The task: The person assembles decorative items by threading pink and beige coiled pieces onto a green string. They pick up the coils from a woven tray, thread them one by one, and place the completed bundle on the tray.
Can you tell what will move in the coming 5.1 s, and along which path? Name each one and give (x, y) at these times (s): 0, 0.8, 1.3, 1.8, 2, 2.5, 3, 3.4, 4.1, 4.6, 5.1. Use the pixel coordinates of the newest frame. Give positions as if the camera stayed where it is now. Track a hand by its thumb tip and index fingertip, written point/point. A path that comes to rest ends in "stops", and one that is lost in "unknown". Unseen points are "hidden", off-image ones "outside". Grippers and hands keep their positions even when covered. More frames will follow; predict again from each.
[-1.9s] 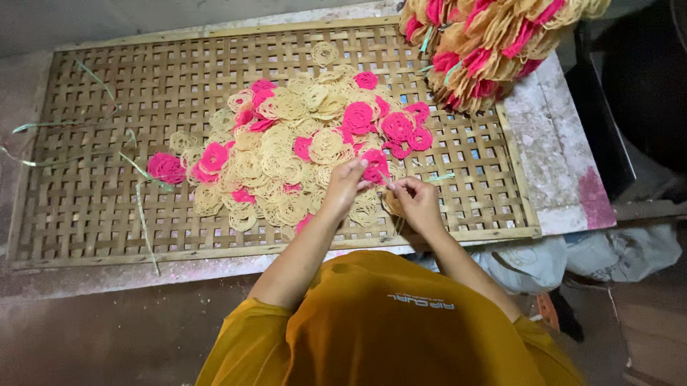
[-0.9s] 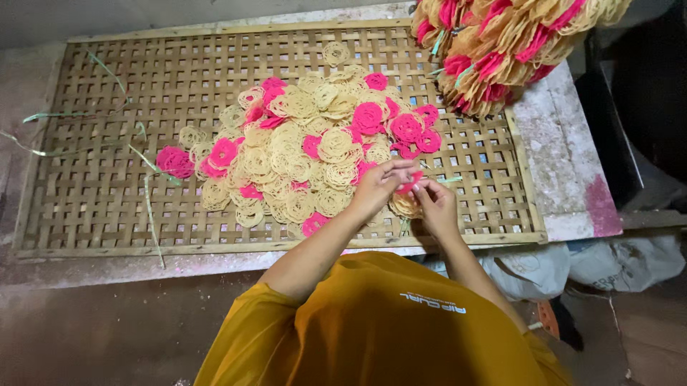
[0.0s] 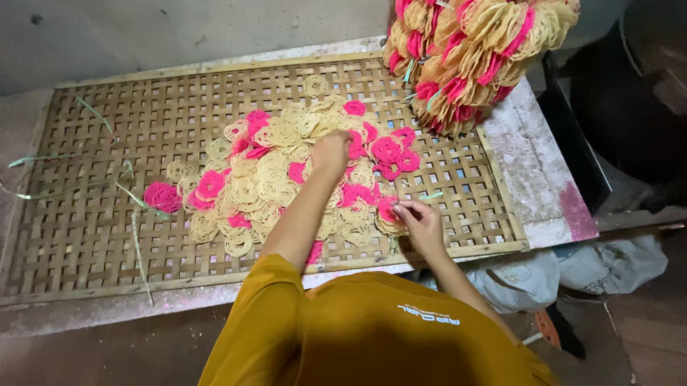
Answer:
pink coil: (353, 143) (353, 143) (353, 143) (353, 143) (364, 133) (347, 132) (343, 165) (373, 189) (387, 202) (377, 213) (362, 204)
left hand: (349, 140)/(351, 131) (359, 140)/(355, 114) (360, 132)/(353, 109) (337, 121)/(340, 112) (366, 136)/(356, 108) (349, 135)/(341, 112) (338, 155)/(346, 147) (366, 183)/(374, 171) (372, 202)/(384, 192) (356, 207)/(362, 192) (329, 196)/(334, 186)
right hand: (394, 205)/(391, 201) (385, 202)/(383, 199) (380, 199)/(376, 197) (379, 203)/(376, 201) (378, 204)/(375, 204) (382, 203)/(380, 203) (373, 199)/(371, 202) (377, 196)/(375, 203) (382, 201)/(378, 204) (412, 215)/(405, 200) (477, 174)/(477, 175)

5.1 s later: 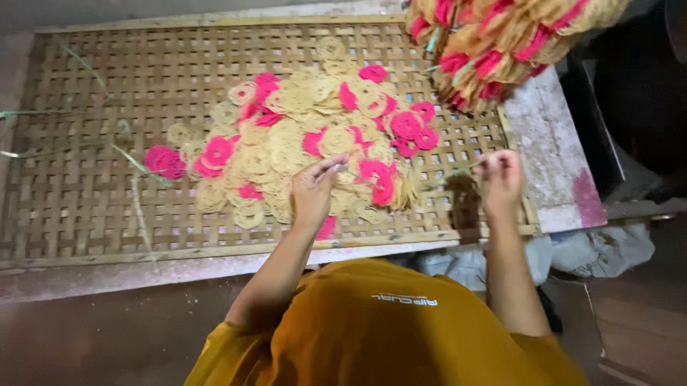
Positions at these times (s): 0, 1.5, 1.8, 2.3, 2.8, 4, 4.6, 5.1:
green string with threaded coils: (391, 184) (296, 241) (298, 242) (294, 237) (292, 237) (291, 231) (281, 236) (292, 231)
pink coil: (376, 178) (294, 241) (296, 243) (294, 239) (292, 238) hidden hidden hidden
beige coil: hidden hidden hidden (282, 186) (288, 200) hidden hidden hidden
beige coil: hidden hidden hidden hidden hidden (290, 175) (275, 229) hidden
left hand: (337, 168)/(343, 157) (298, 200)/(308, 174) (309, 176)/(320, 171) (278, 170)/(293, 165) (273, 198)/(291, 192) (281, 165)/(292, 160) (271, 217)/(289, 206) (287, 159)/(297, 147)
right hand: (491, 153)/(490, 154) (320, 221)/(319, 221) (321, 234)/(319, 233) (295, 209)/(291, 217) (293, 203)/(287, 202) (297, 196)/(293, 200) (306, 218)/(304, 208) (302, 205)/(298, 208)

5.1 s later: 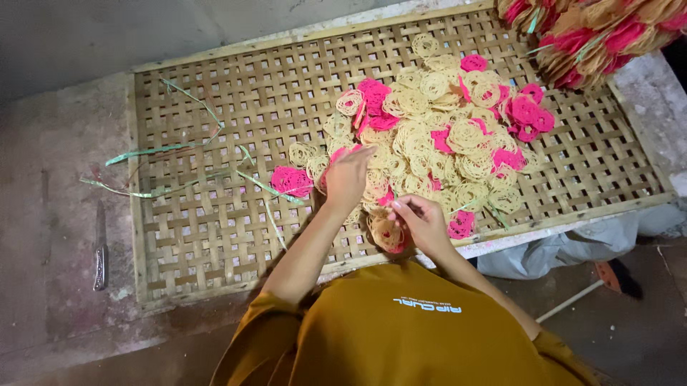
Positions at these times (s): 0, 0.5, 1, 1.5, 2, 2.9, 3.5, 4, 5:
beige coil: hidden (376, 162) (358, 170) (349, 167) (367, 173) (379, 215) hidden hidden hidden
beige coil: hidden hidden hidden hidden hidden hidden (413, 161) (374, 167) (388, 191)
left hand: (368, 161)/(376, 148) (367, 157)/(369, 151) (348, 171)/(344, 160) (353, 171)/(337, 152) (353, 176)/(358, 160) (368, 203)/(374, 198) (421, 168)/(407, 163) (369, 167)/(368, 152) (386, 189)/(403, 183)
right hand: (396, 205)/(390, 208) (392, 198)/(384, 204) (381, 199)/(377, 207) (379, 197)/(376, 205) (372, 195)/(367, 203) (400, 199)/(393, 192) (407, 200)/(399, 196) (385, 190)/(378, 198) (390, 201)/(384, 202)

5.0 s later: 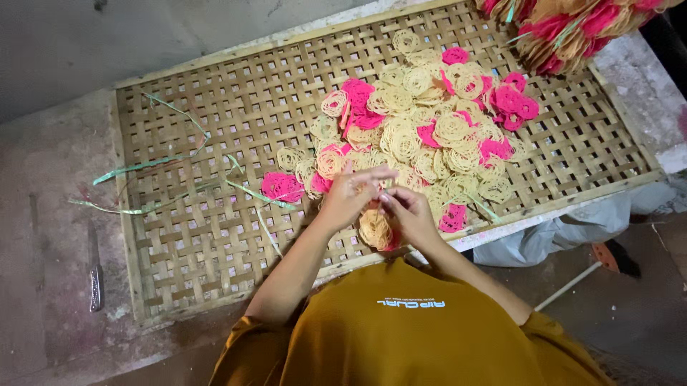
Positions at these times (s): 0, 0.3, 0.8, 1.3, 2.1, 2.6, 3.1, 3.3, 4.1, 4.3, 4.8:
beige coil: hidden (394, 134) (383, 157) (374, 163) (373, 206) hidden hidden hidden hidden hidden hidden
beige coil: (332, 162) (332, 162) (332, 162) (332, 162) (332, 162) (332, 154) (357, 167) (357, 166) (371, 188) (369, 202) hidden
left hand: (375, 184)/(391, 177) (404, 148)/(399, 125) (372, 151)/(378, 139) (361, 157)/(368, 146) (374, 183)/(386, 183) (335, 148)/(330, 135) (347, 167)/(352, 153) (350, 173)/(357, 158) (362, 188)/(365, 179) (358, 191)/(357, 184) (375, 163)/(389, 147)
right hand: (381, 196)/(374, 197) (387, 199)/(381, 200) (388, 186)/(379, 192) (377, 182)/(369, 190) (380, 195)/(375, 193) (383, 198)/(378, 199) (370, 187)/(365, 194) (371, 183)/(364, 188) (373, 189)/(366, 193) (390, 188)/(384, 176) (386, 204)/(378, 205)

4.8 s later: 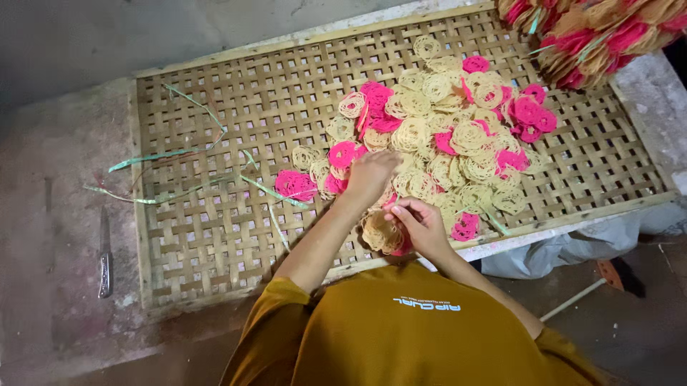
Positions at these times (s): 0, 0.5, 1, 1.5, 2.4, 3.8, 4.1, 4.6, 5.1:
beige coil: (395, 166) (385, 171) (375, 212) hidden hidden hidden hidden hidden hidden
beige coil: hidden hidden hidden (370, 169) (372, 194) hidden hidden hidden hidden
pink coil: (342, 154) (342, 154) (342, 154) (342, 154) (342, 154) (363, 177) (367, 191) (376, 214) (366, 221)
pink coil: hidden hidden hidden hidden hidden hidden hidden (352, 181) (357, 168)
left hand: (388, 167)/(403, 153) (376, 175)/(383, 163) (378, 195)/(384, 191) (365, 179)/(375, 163) (366, 186)/(381, 178) (351, 180)/(358, 164) (361, 181)/(370, 174) (341, 192)/(351, 181) (347, 170)/(349, 169)
right hand: (397, 210)/(389, 211) (392, 188)/(384, 194) (405, 195)/(405, 178) (401, 199)/(392, 198) (383, 192)/(374, 199) (368, 192)/(361, 200) (382, 195)/(374, 184) (392, 188)/(383, 190) (372, 194)/(365, 200)

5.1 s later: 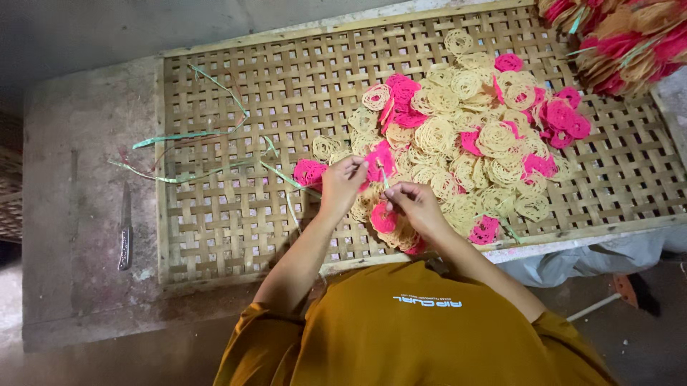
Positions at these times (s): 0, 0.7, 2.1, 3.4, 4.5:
pink coil: (378, 163) (399, 194) (387, 223) hidden hidden
pink coil: hidden hidden (394, 198) (384, 220) (381, 220)
beige coil: hidden hidden hidden (393, 167) (394, 185)
left hand: (367, 165)/(369, 164) (389, 193)/(397, 173) (388, 198)/(395, 187) (383, 165)/(390, 153) (384, 185)/(397, 176)
right hand: (390, 190)/(383, 196) (394, 199)/(387, 199) (397, 201)/(395, 203) (396, 190)/(386, 195) (395, 190)/(385, 193)

